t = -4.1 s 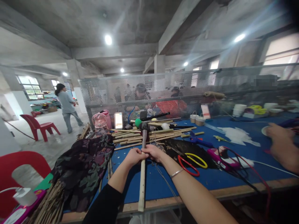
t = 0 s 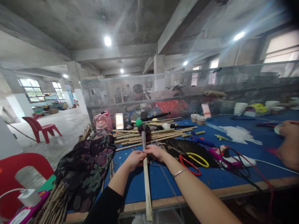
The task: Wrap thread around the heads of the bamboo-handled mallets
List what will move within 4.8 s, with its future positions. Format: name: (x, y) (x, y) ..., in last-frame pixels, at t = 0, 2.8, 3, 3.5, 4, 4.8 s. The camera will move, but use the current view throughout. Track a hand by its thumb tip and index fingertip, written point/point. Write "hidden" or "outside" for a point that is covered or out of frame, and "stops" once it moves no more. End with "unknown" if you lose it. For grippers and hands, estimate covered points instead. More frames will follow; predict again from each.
bamboo-handled mallet with dark head: (145, 162) (131, 159) (131, 157) (131, 158) (132, 158) (134, 157)
long grey thread: (166, 179) (171, 160) (173, 156) (180, 146) (160, 178) (164, 179)
left hand: (149, 155)/(144, 157) (133, 144)/(134, 147) (133, 144)/(134, 147) (133, 144)/(134, 148) (135, 145)/(135, 148) (136, 142)/(138, 147)
right hand: (143, 151)/(145, 152) (151, 127)/(152, 129) (149, 113)/(149, 115) (163, 70)/(163, 73) (192, 203)/(181, 183) (142, 150)/(144, 152)

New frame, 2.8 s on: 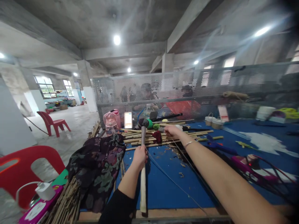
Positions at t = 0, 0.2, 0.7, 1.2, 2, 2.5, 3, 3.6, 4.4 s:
bamboo-handled mallet with dark head: (143, 161) (143, 159) (143, 160) (144, 160) (147, 159) (148, 158) (153, 159) (158, 159) (157, 161)
long grey thread: (186, 165) (190, 162) (207, 152) (176, 185) (183, 187) stops
left hand: (145, 145)/(146, 148) (145, 145)/(146, 148) (146, 145)/(146, 149) (147, 146)/(148, 150) (150, 144)/(151, 148) (149, 142)/(153, 145) (160, 147)/(154, 147) (159, 146)/(162, 154) (163, 156)/(158, 157)
right hand: (164, 128)/(164, 131) (163, 113)/(162, 115) (190, 65)/(190, 68) outside/(213, 197) (156, 153)/(158, 155) (151, 151)/(151, 151) (155, 152)/(151, 151) (159, 149)/(158, 149) (157, 149)/(158, 150)

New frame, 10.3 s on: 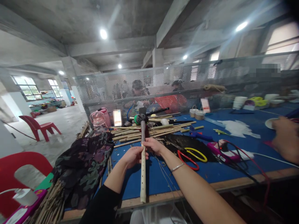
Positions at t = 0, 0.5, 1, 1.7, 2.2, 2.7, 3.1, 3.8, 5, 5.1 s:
bamboo-handled mallet with dark head: (143, 153) (142, 155) (143, 154) (143, 151) (142, 151) (136, 149) (137, 146) (142, 148) stops
left hand: (145, 147)/(146, 151) (145, 149)/(141, 154) (147, 150)/(143, 152) (147, 149)/(145, 153) (147, 149)/(145, 150) (141, 145)/(141, 147) (141, 141)/(141, 143) (147, 146)/(145, 144) (144, 144)/(143, 144) (145, 144)/(145, 146)

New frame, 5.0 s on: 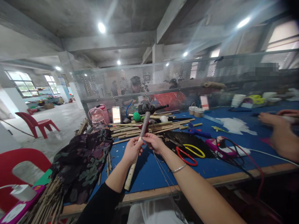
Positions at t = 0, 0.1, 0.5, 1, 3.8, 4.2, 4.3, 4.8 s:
bamboo-handled mallet with dark head: (139, 144) (140, 146) (140, 146) (139, 147) (130, 147) stops
long grey thread: (162, 170) (162, 170) (162, 170) (162, 171) (170, 156) (172, 151) (173, 149) (176, 140)
left hand: (143, 140)/(142, 140) (144, 140)/(144, 142) (146, 144)/(143, 141) (146, 144)/(142, 141) (133, 137)/(132, 143) stops
right hand: (142, 137)/(143, 138) (143, 138)/(142, 138) (142, 138)/(143, 138) (141, 138)/(143, 140) (150, 120)/(152, 123) unknown

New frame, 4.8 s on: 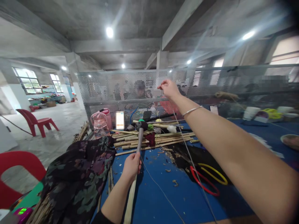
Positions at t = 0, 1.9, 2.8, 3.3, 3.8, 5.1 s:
bamboo-handled mallet with dark head: (137, 160) (136, 160) (137, 162) (139, 160) (145, 161) (150, 159)
long grey thread: (192, 160) (166, 200) (166, 200) (166, 200) (170, 202) (170, 202)
left hand: (141, 151)/(140, 158) (142, 151)/(140, 159) (139, 149)/(142, 157) (142, 153)/(144, 155) (144, 148)/(145, 154) (155, 158)/(153, 153)
right hand: (162, 86)/(161, 85) outside (146, 156)/(148, 159) (142, 156)/(141, 151) (148, 153)/(151, 154) (152, 150)/(149, 150)

